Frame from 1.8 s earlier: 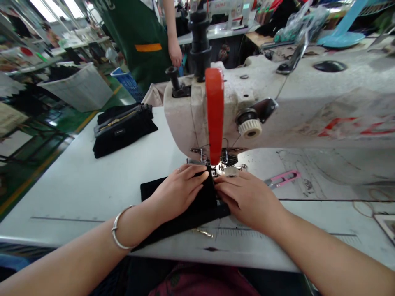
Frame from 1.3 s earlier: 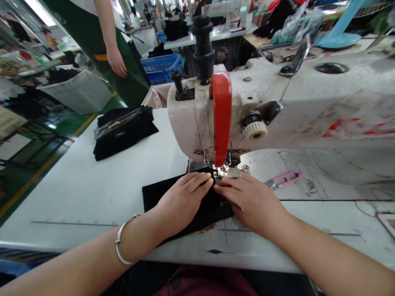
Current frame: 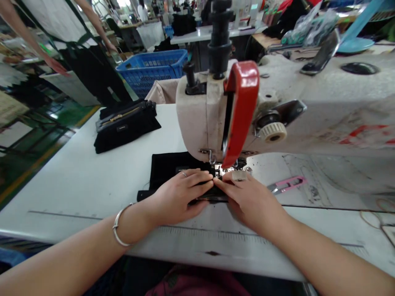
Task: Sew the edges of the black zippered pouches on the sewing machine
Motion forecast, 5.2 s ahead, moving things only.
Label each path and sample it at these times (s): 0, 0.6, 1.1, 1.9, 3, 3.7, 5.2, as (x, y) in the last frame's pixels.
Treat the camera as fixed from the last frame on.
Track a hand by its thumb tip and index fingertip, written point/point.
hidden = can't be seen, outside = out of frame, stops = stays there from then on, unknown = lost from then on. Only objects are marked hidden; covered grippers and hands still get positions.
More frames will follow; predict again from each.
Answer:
black zippered pouch: (184, 176) (186, 152) (183, 169) (180, 165) (180, 160) (171, 164) hidden
left hand: (207, 200)/(216, 186) (194, 177)/(206, 171) (209, 184)/(212, 181) (210, 185)/(214, 186) (210, 173)/(212, 176) (207, 174)/(210, 174) (124, 153)/(121, 145)
right hand: (230, 192)/(214, 181) (233, 179)/(237, 185) (224, 188)/(222, 187) (222, 188)/(217, 187) (225, 180)/(216, 174) (222, 181)/(217, 181) (202, 203)/(192, 202)

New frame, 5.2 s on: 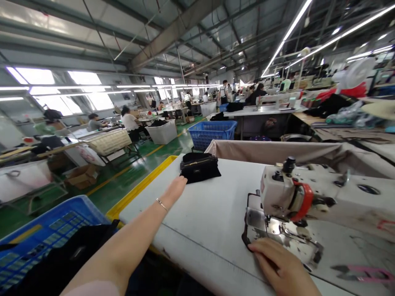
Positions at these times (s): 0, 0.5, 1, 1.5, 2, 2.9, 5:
black zippered pouch: (199, 169) (199, 169) (198, 171) (209, 210) (205, 206) outside (236, 250)
stack of black zippered pouches: (199, 167) (199, 167) (199, 167) (192, 181) stops
left hand: (191, 187)/(191, 181) (189, 186)/(188, 181) (188, 185)/(187, 180) (194, 213)/(193, 214) (199, 193)/(196, 191) (244, 276)/(241, 255) (258, 240)/(266, 236)
right hand: (260, 255)/(249, 251) (258, 253)/(247, 253) (255, 253)/(247, 254) (257, 254)/(246, 254) (257, 253)/(247, 253) (258, 282)/(264, 290) unknown

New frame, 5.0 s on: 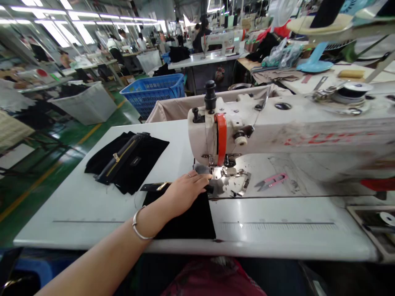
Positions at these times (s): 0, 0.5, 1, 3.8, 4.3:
black zippered pouch: (180, 212) (183, 211) (176, 213) (186, 185) (186, 186)
left hand: (205, 190)/(211, 184) (206, 189)/(212, 182) (199, 179)/(200, 181) (201, 196)/(216, 186) (202, 196)/(216, 187)

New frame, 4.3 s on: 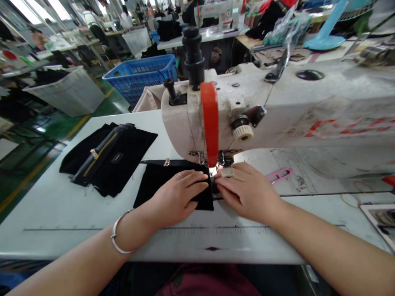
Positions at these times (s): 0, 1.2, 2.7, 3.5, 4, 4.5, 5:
black zippered pouch: (175, 186) (175, 184) (177, 172) (177, 171) (176, 171) (173, 158) (174, 152)
left hand: (195, 196)/(211, 185) (193, 198)/(215, 185) (201, 196)/(211, 195) (199, 190)/(210, 190) (200, 192)/(210, 192) (200, 178)/(208, 180) (196, 169)/(205, 170)
right hand: (220, 188)/(216, 185) (236, 166)/(235, 165) (223, 200)/(217, 203) (220, 202)/(211, 199) (223, 198)/(209, 194) (221, 189)/(211, 182) (219, 187)/(210, 181)

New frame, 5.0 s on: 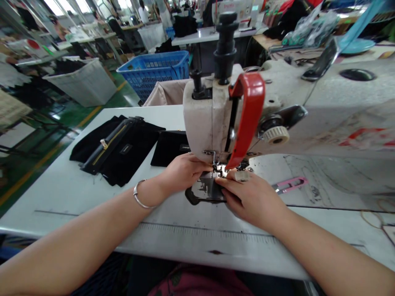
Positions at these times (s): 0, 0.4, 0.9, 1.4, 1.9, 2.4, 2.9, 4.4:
black zippered pouch: (182, 149) (172, 171) (175, 199) (185, 212) (190, 212) (193, 205) (193, 202) (193, 198)
left hand: (203, 168)/(212, 170) (208, 176)/(215, 176) (202, 184)/(212, 174) (197, 184)/(210, 178) (198, 187)/(213, 176) (187, 238)/(200, 233) (205, 256)/(217, 242) (207, 256)/(218, 253)
right hand: (226, 189)/(217, 182) (226, 190)/(217, 183) (226, 193)/(216, 184) (227, 196)/(214, 183) (227, 194)/(215, 182) (237, 236)/(224, 225) (224, 268)/(220, 266) (232, 269)/(215, 257)

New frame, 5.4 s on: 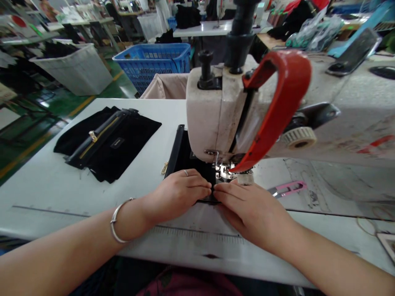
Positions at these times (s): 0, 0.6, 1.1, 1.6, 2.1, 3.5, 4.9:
black zippered pouch: (190, 160) (188, 144) (181, 147) (177, 188) (181, 200) (179, 176) (180, 161)
left hand: (206, 194)/(215, 195) (205, 168)/(211, 170) (205, 170)/(211, 171) (197, 179)/(207, 179) (202, 194)/(215, 185) (204, 201)/(216, 189) (209, 184)/(213, 184)
right hand: (223, 205)/(213, 197) (221, 191)/(216, 180) (220, 192)/(215, 181) (219, 194)/(213, 184) (228, 198)/(215, 191) (228, 196)/(213, 183) (222, 188)/(216, 185)

